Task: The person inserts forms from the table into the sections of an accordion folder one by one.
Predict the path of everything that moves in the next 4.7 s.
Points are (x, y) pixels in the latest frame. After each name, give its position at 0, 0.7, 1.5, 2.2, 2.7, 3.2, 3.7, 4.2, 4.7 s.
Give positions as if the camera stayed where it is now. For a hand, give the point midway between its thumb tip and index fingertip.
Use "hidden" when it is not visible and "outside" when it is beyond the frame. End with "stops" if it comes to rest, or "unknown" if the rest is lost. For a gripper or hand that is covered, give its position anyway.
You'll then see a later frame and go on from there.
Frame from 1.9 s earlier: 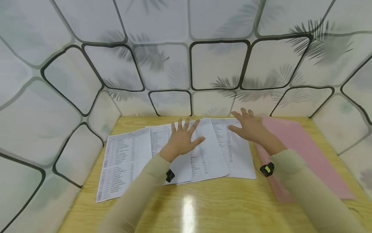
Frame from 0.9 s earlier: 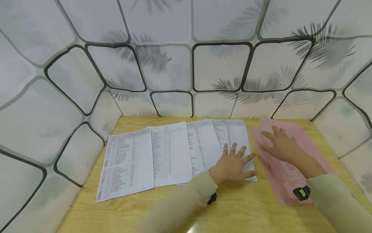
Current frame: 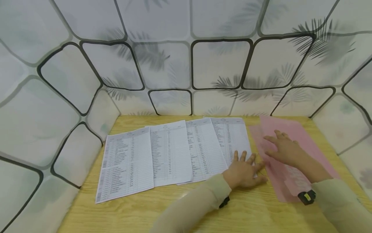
right hand: (264, 144) (267, 147) (280, 138) (309, 126) (305, 127) (305, 127) (303, 128) stops

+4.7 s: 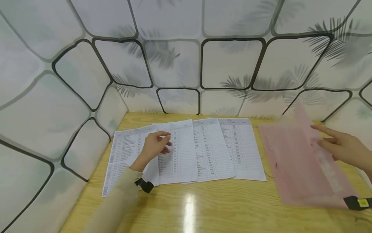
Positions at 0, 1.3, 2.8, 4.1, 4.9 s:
white printed form: (129, 157) (134, 159) (138, 153) (199, 131) (243, 140)
left hand: (171, 135) (110, 159) (114, 152) (174, 130) (214, 136)

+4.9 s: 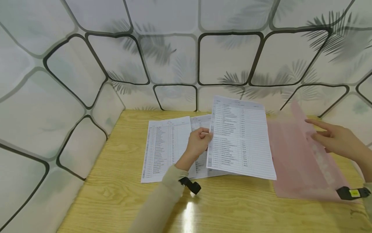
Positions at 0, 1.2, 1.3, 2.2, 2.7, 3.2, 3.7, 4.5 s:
pink accordion folder: (299, 155) (308, 155) (309, 155) (316, 155) (317, 155) (318, 154) (316, 154) (314, 153)
white printed form: (241, 137) (261, 138) (261, 136) (270, 134) (276, 141) (284, 143) (289, 143) (292, 145)
left hand: (212, 133) (231, 131) (230, 130) (238, 127) (248, 130) (258, 133) (265, 137) (274, 142)

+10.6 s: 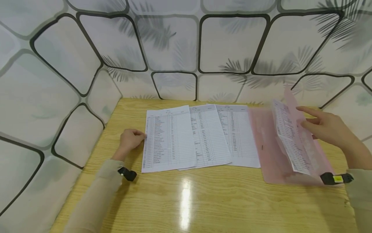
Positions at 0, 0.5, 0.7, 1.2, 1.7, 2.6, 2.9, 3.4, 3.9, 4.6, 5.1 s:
pink accordion folder: (299, 140) (299, 140) (299, 140) (298, 141) (298, 140) (298, 140) (298, 140) (299, 140) (300, 141) (304, 141) (308, 142)
white printed form: (169, 139) (169, 138) (169, 138) (169, 138) (165, 138) (176, 135) (182, 134) (198, 136) (213, 138) (234, 137) (244, 135)
left hand: (145, 135) (144, 137) (145, 137) (145, 133) (144, 130) (155, 130) (161, 129) (174, 129) (188, 129) (207, 128) (216, 127)

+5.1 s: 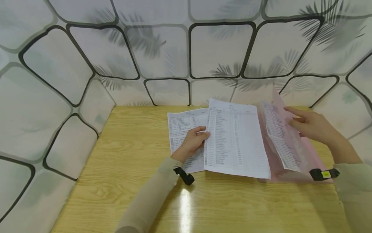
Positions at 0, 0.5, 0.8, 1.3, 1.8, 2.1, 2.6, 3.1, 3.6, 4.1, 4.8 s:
white printed form: (235, 138) (244, 134) (249, 134) (251, 136) (252, 137) (256, 137) (256, 135) (260, 136) (263, 137) (266, 137) (271, 138)
left hand: (210, 130) (217, 127) (222, 126) (225, 126) (227, 126) (231, 126) (229, 125) (237, 126) (243, 128) (250, 130) (255, 130)

